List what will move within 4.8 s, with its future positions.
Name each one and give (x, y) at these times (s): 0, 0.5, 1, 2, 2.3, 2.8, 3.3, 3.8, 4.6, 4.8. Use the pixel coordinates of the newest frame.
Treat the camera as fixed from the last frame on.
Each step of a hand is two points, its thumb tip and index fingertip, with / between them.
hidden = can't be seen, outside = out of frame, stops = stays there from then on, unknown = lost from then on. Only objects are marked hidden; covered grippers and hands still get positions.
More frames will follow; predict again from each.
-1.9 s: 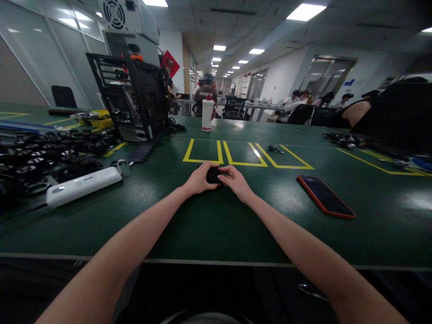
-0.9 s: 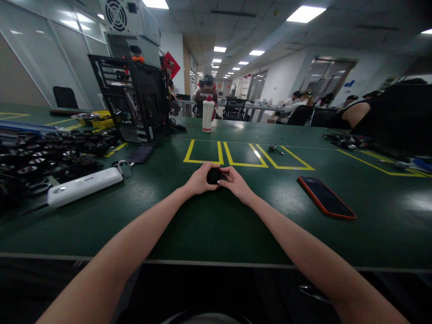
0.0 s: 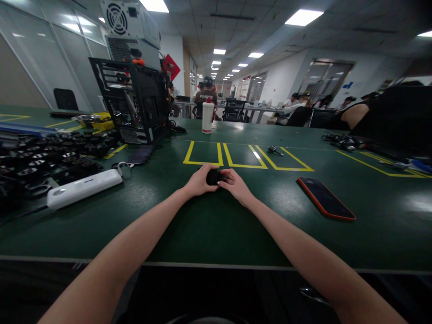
small black case: (214, 177) (216, 176) (220, 182) (161, 279) (142, 264) (111, 224) (90, 197) (221, 176) stops
left hand: (217, 186)/(219, 168) (217, 179)/(213, 165) (218, 186)/(215, 170) (162, 294)/(177, 259) (152, 273)/(155, 244) unknown
right hand: (220, 183)/(220, 173) (222, 189)/(223, 174) (226, 189)/(225, 180) (156, 313)/(166, 244) (135, 303)/(154, 242) (261, 230)/(259, 217) (276, 212)/(272, 203) (227, 172)/(225, 169) (227, 179)/(224, 173) (225, 176)/(223, 171)

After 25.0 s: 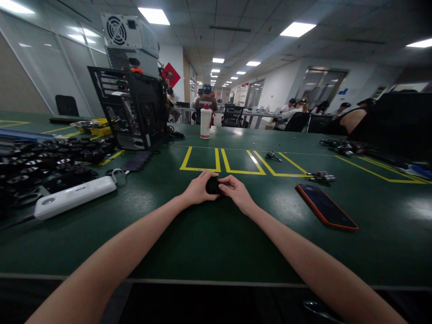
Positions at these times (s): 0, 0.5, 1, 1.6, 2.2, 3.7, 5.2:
left hand: (217, 196)/(219, 176) (217, 196)/(219, 177) (217, 195)/(219, 177) (218, 195)/(219, 177) (218, 195)/(219, 177) (215, 185)/(210, 173) unknown
right hand: (221, 187)/(220, 182) (221, 188)/(220, 182) (220, 192)/(220, 181) (219, 191)/(219, 181) (220, 191)/(220, 181) (222, 196)/(221, 182) unknown

